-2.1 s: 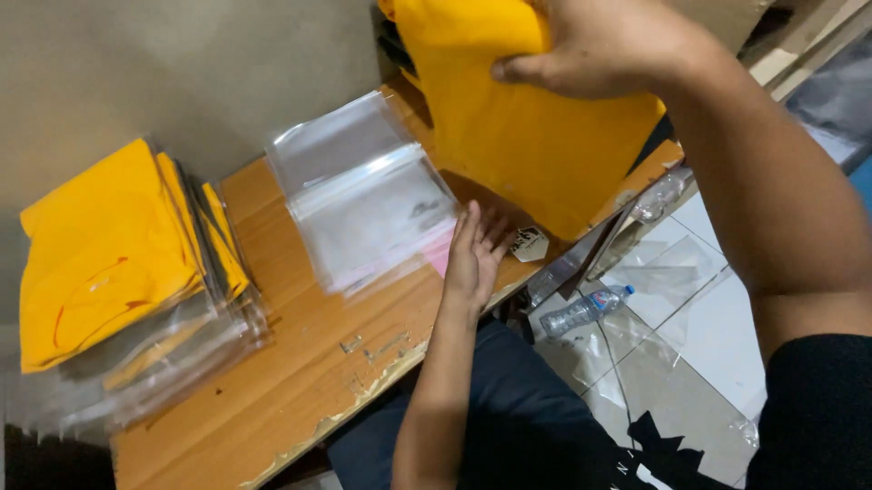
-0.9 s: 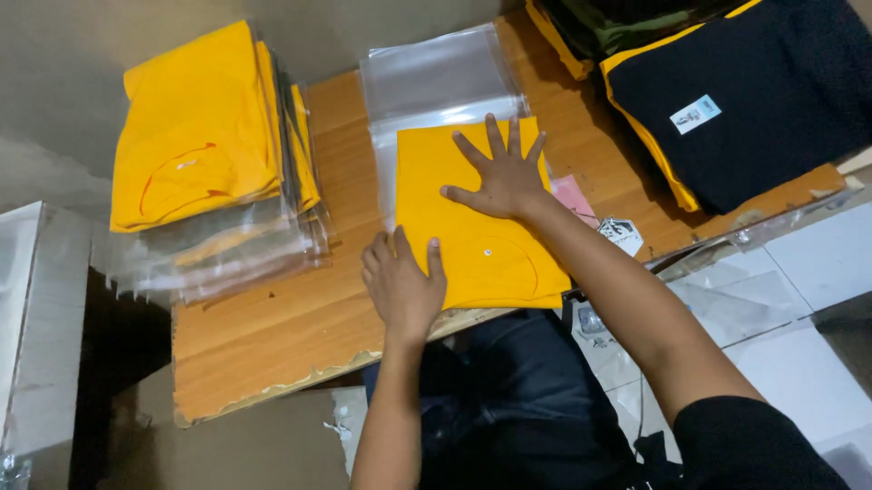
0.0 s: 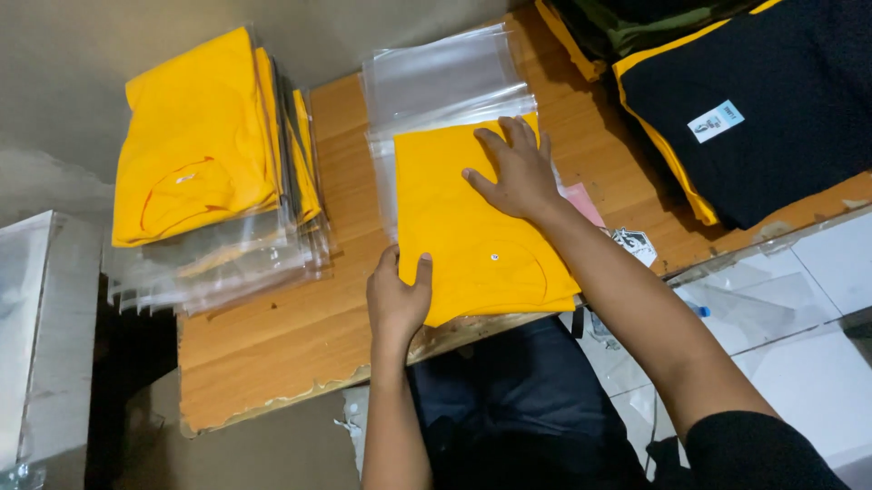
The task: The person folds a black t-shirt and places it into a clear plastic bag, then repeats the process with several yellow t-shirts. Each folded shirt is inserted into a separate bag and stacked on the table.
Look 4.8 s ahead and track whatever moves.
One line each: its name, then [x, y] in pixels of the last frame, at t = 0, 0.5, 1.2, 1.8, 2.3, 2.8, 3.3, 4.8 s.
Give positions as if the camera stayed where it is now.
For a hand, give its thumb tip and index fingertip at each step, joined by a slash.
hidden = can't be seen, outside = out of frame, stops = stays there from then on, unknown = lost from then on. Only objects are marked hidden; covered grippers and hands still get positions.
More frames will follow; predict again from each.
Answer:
folded yellow t-shirt: [480, 222] [480, 222] [483, 221] [485, 220] [480, 212] [473, 275] [507, 285] [579, 224]
clear plastic bag: [447, 117] [447, 117] [447, 117] [447, 117] [447, 117] [447, 117] [447, 117] [452, 187]
left hand: [424, 252]/[413, 247] [421, 240]/[414, 228] [426, 270]/[422, 276] [483, 261]/[467, 256] [491, 267]/[497, 244] [416, 243]/[432, 222] [458, 199]/[466, 191] [450, 237]/[454, 232]
right hand: [469, 173]/[479, 134] [476, 161]/[479, 131] [541, 263]/[577, 262] [550, 243]/[548, 205] [525, 288]/[500, 230] [535, 336]/[526, 281] [553, 343]/[545, 239] [573, 231]/[553, 167]

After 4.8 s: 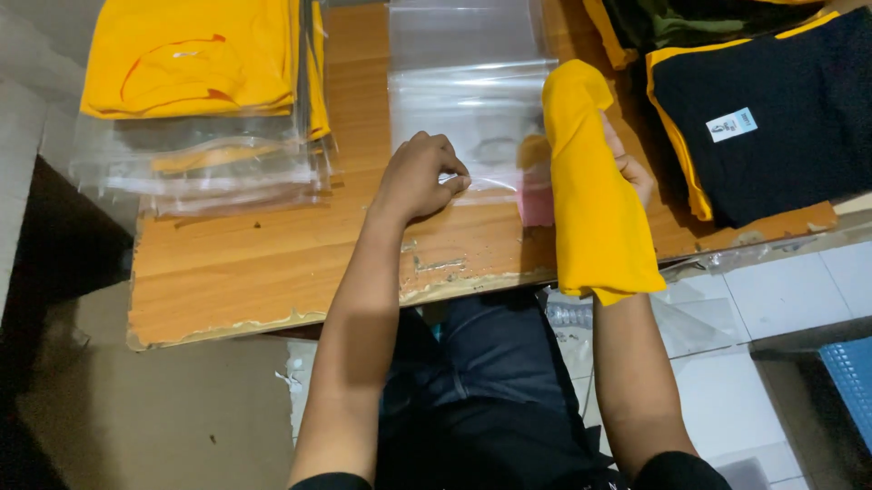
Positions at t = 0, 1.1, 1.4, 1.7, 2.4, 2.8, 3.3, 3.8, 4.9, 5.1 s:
folded yellow t-shirt: [597, 188] [561, 252] [540, 230] [524, 214] [509, 191] [512, 173] [486, 161] [507, 113] [516, 172] [509, 169]
clear plastic bag: [470, 133] [482, 115] [476, 119] [490, 110] [503, 115] [527, 125] [488, 84] [504, 114] [517, 165] [510, 162]
left hand: [462, 182]/[465, 178] [441, 159]/[458, 86] [472, 117]/[486, 85] [487, 129]/[508, 105] [489, 126]/[403, 98] [520, 176]/[446, 128] [495, 165]/[448, 111] [523, 260]/[491, 156] [443, 105]/[447, 115] [442, 110]/[446, 120]
right hand: [592, 192]/[582, 128] [557, 216]/[518, 149] [563, 197]/[550, 132] [540, 182]/[534, 119] [523, 167]/[527, 96] [525, 148]/[537, 81] [499, 136]/[501, 53] [522, 80]/[528, 14] [502, 145]/[479, 87] [488, 136]/[478, 84]

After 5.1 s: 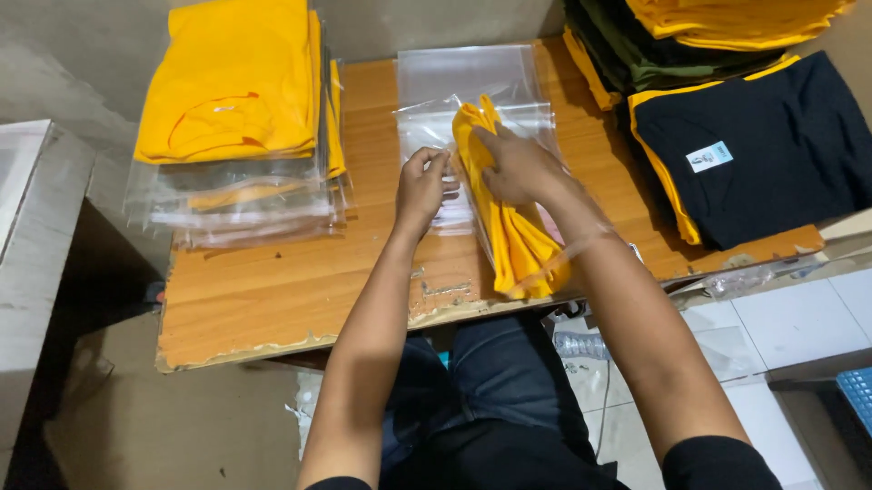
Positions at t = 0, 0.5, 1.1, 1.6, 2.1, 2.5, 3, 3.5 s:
folded yellow t-shirt: [507, 204] [486, 204] [500, 205] [506, 207] [506, 209] [516, 206] [513, 177] [511, 193]
clear plastic bag: [507, 197] [497, 195] [506, 198] [503, 194] [498, 197] [505, 196] [498, 173] [498, 186]
left hand: [445, 154]/[448, 162] [425, 162]/[434, 174] [426, 173]/[430, 179] [424, 172]/[428, 174] [406, 167]/[391, 149] [411, 133]/[417, 120] [421, 125]/[422, 110] [424, 126]/[423, 100]
right hand: [486, 175]/[476, 131] [496, 233]/[496, 176] [545, 228]/[544, 202] [471, 198]/[466, 168] [429, 188]/[423, 158] [429, 194]/[429, 156] [435, 186]/[423, 144] [424, 200]/[431, 146]

